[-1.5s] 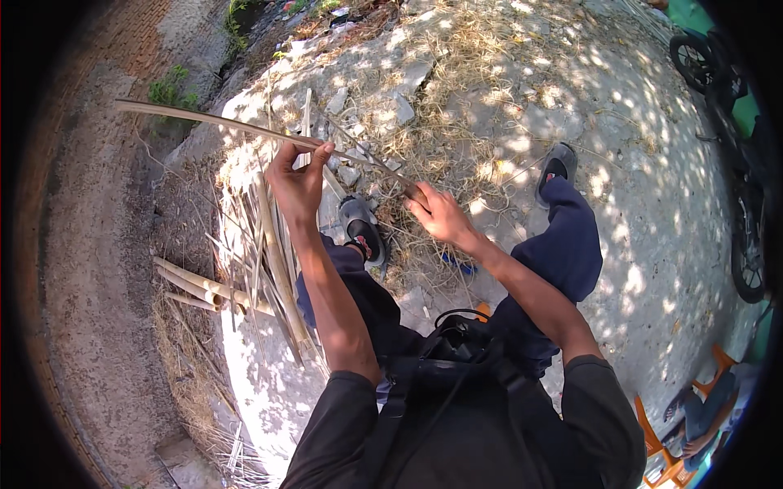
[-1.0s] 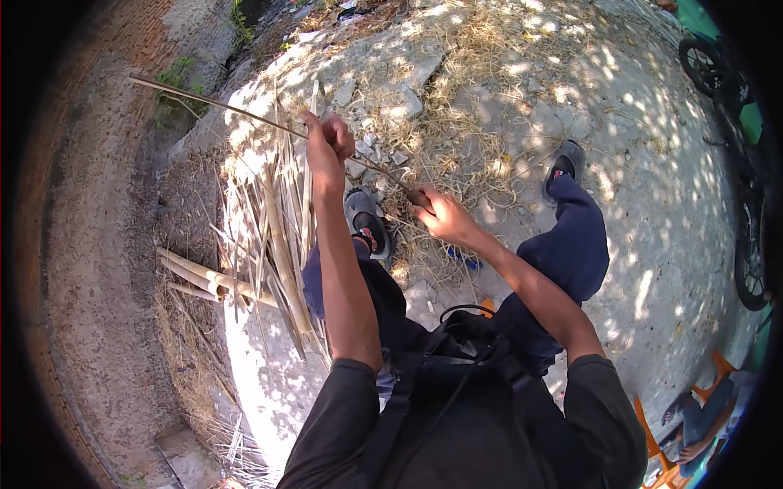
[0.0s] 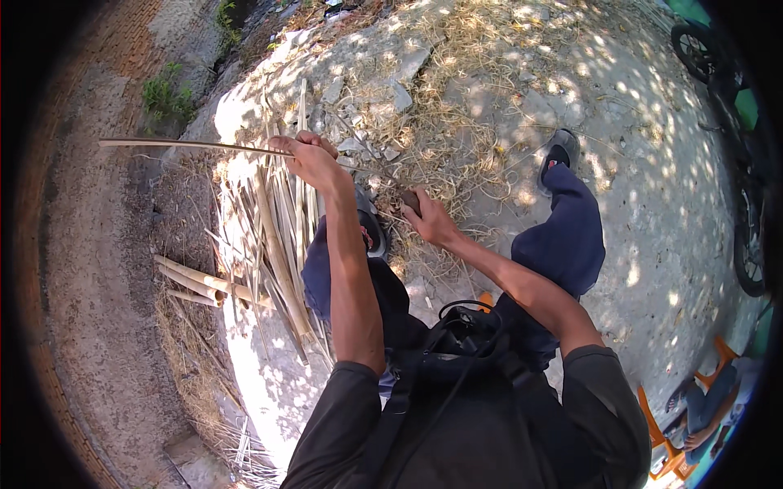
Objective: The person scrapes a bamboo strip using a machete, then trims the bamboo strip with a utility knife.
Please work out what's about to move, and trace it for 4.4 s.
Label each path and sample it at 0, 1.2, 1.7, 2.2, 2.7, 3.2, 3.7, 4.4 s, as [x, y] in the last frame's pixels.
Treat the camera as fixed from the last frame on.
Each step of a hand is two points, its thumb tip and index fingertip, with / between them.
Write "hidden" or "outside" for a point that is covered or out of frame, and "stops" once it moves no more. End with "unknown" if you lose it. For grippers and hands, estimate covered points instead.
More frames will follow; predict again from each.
long thin bamboo strip: [279, 153] [280, 127] [277, 137] [270, 147] [264, 154] [268, 151] [266, 157] [298, 113]
machete with wooden handle: [384, 171] [408, 174] [378, 154] [378, 173] [375, 170] [368, 171] [372, 167] [394, 169]
left hand: [267, 140]/[312, 147] [293, 117]/[333, 144] [279, 126]/[318, 145] [270, 139]/[317, 151] [263, 144]/[310, 156] [269, 141]/[314, 157] [264, 147]/[309, 159] [317, 108]/[321, 96]
right hand: [405, 207]/[412, 192] [419, 204]/[427, 209] [399, 209]/[408, 192] [404, 220]/[409, 198] [407, 223]/[414, 208] [396, 221]/[403, 203] [398, 219]/[405, 202] [412, 203]/[413, 203]

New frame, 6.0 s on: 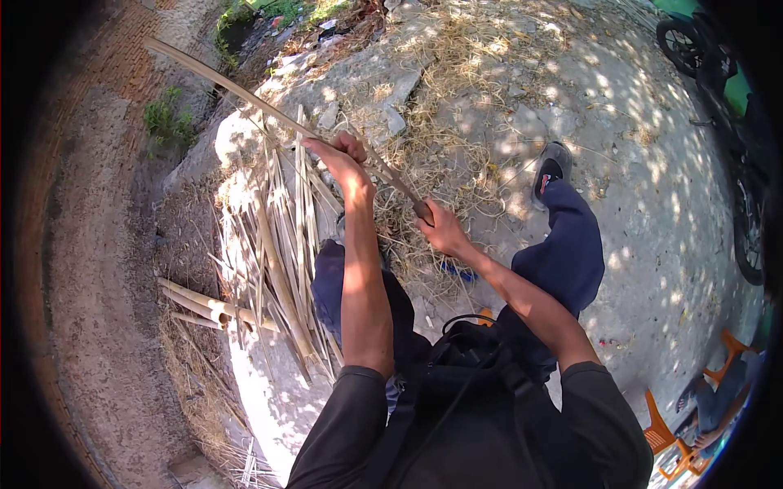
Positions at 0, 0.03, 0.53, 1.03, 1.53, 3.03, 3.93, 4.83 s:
long thin bamboo strip: [303, 131] [304, 131] [313, 125] [308, 127] [304, 132] [306, 136] [273, 153] [228, 242]
machete with wooden handle: [395, 178] [396, 179] [394, 187] [398, 188] [401, 199] [398, 205] [388, 201] [467, 222]
left hand: [300, 142]/[346, 155] [299, 143]/[345, 155] [308, 135]/[352, 155] [304, 139]/[346, 155] [299, 146]/[342, 157] [296, 148]/[341, 158] [269, 163]/[312, 172] [179, 264]/[229, 238]
right hand: [416, 220]/[422, 205] [416, 220]/[423, 205] [414, 223]/[418, 206] [413, 225]/[417, 206] [417, 238]/[425, 220] [422, 240]/[428, 226] [410, 238]/[416, 224] [485, 257]/[488, 241]

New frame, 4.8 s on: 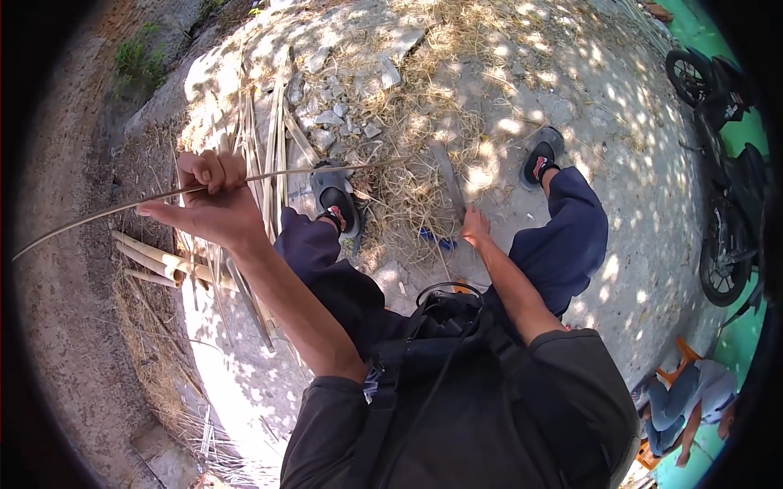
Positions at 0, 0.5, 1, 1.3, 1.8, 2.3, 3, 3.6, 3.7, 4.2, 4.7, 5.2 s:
long thin bamboo strip: [202, 187] [204, 184] [199, 187] [196, 195] [195, 199] [193, 197] [184, 200] [180, 206] [180, 208] [201, 200] [240, 138] [386, 83]
blue utility knife: [434, 238] [434, 238] [434, 238] [434, 238] [434, 238] [436, 238] [443, 223] [451, 174] [464, 152] [418, 115] [397, 141] [453, 93]
left hand: [135, 218]/[203, 182] [136, 216]/[202, 180] [134, 213]/[199, 186] [133, 225]/[195, 195] [131, 231]/[195, 198] [136, 224]/[201, 194] [142, 217]/[213, 194] [141, 225]/[209, 199] [143, 227]/[207, 197] [147, 226]/[205, 192] [191, 149]/[272, 139] [351, 90]/[354, 92]
right hand: [467, 227]/[471, 211] [444, 249]/[442, 247] [444, 243]/[444, 232] [443, 244]/[444, 239] [435, 248]/[442, 240] [439, 240]/[447, 240] [445, 231]/[445, 223] [467, 171]/[473, 170] [482, 155]/[481, 149] [431, 137]/[424, 139] [396, 188]/[401, 171] [428, 129]/[438, 123]

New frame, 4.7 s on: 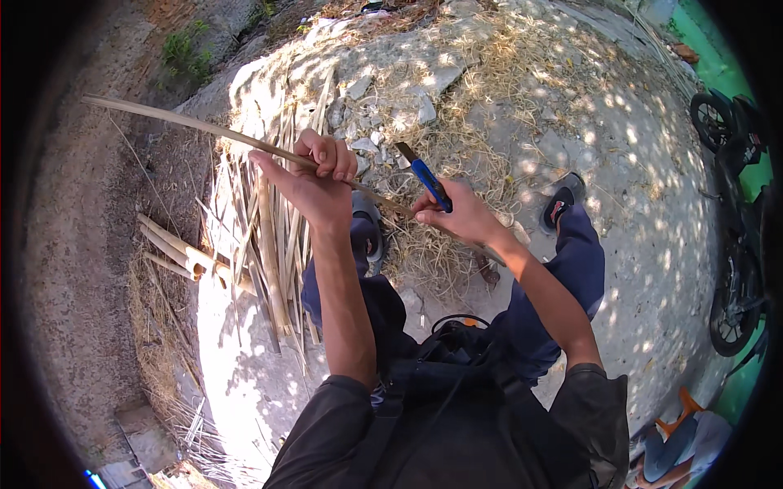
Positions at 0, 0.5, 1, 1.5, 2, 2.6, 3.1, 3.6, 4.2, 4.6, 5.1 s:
long thin bamboo strip: [288, 155] [421, 123] [469, 134] [466, 133] [463, 133] [430, 125] [406, 126] [396, 128] [407, 163] [413, 191] [373, 176]
blue utility knife: [426, 177] [484, 138] [518, 131] [517, 132] [514, 131] [490, 138] [485, 139] [487, 138] [481, 139] [483, 140] [492, 145]
left hand: [245, 158]/[318, 162] [390, 129]/[392, 128] [464, 201]/[463, 186] [468, 198]/[472, 191] [467, 195]/[472, 189] [438, 149]/[434, 131] [431, 151]/[434, 149] [434, 152]/[437, 148] [418, 233]/[417, 205] [401, 216]/[401, 201] [381, 152]/[391, 161]
right hand: [420, 219]/[426, 205] [454, 169]/[463, 164] [476, 152]/[494, 154] [476, 154]/[499, 157] [473, 155]/[497, 158] [457, 170]/[477, 173] [454, 171]/[473, 172] [452, 174]/[475, 170] [456, 167]/[469, 152] [462, 175]/[467, 153] [491, 156]/[485, 154]

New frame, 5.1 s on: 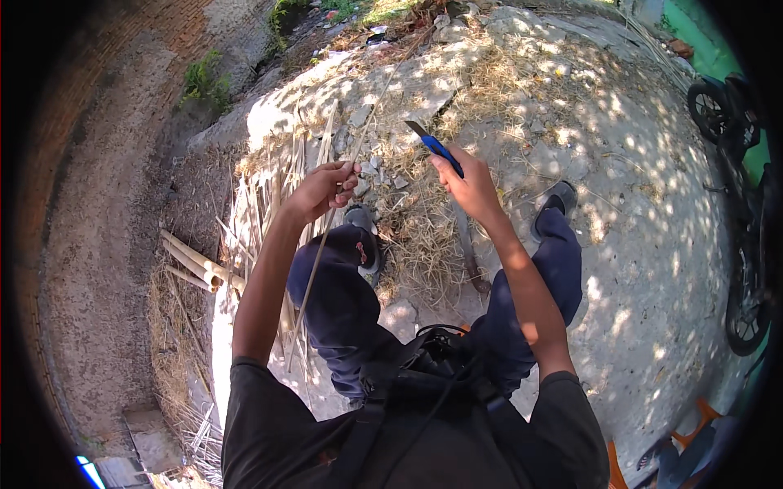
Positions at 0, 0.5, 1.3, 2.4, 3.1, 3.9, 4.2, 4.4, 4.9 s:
long thin bamboo strip: [344, 183] [393, 199] [403, 211] [402, 221] [407, 222] [387, 259] [382, 260] [383, 263] [370, 287]
blue utility knife: [437, 148] [423, 173] [428, 193] [432, 206] [429, 206] [468, 172] [456, 173] [461, 172] [479, 162]
left hand: [350, 163]/[359, 170] [399, 185]/[405, 199] [406, 200]/[410, 216] [404, 216]/[409, 234] [407, 218]/[407, 231] [390, 259]/[387, 268] [383, 261]/[381, 270] [384, 266]/[382, 274] [375, 282]/[371, 288]
right hand: [436, 157]/[437, 158] [426, 181]/[432, 172] [431, 202]/[437, 193] [432, 213]/[441, 210] [432, 213]/[440, 212] [468, 174]/[472, 169] [456, 178]/[462, 178] [459, 178]/[462, 174] [476, 168]/[481, 168]

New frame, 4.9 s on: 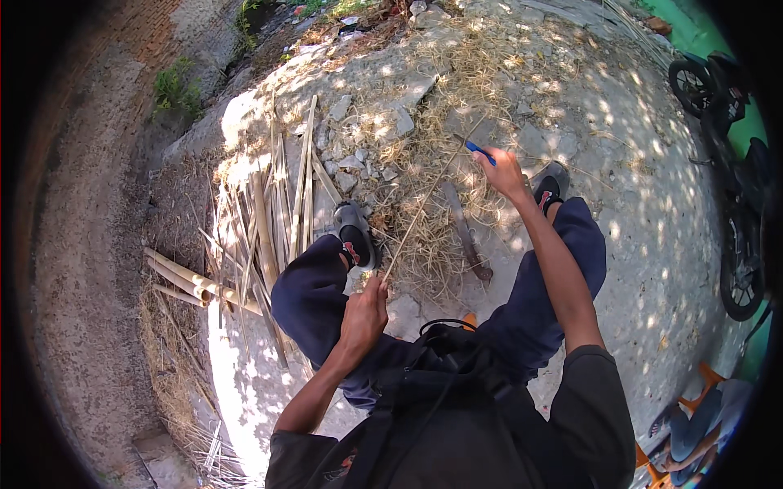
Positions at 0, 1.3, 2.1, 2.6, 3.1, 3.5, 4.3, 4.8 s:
long thin bamboo strip: [378, 290] [353, 343] [393, 229] [406, 224] [402, 227] [399, 229] [412, 235] [410, 232]
blue utility knife: [476, 149] [470, 179] [432, 183] [426, 201] [422, 197] [421, 197] [449, 176] [441, 175]
left hand: [384, 285]/[380, 291] [355, 345]/[352, 351] [393, 216]/[403, 228] [406, 219]/[421, 230] [404, 226]/[408, 239] [400, 224]/[406, 238] [418, 220]/[418, 227] [416, 218]/[418, 225]
right hand: [474, 156]/[477, 156] [465, 171]/[467, 185] [434, 187]/[438, 187] [426, 206]/[434, 201] [426, 203]/[434, 198] [422, 201]/[431, 200] [430, 185]/[434, 187] [430, 188]/[433, 182]

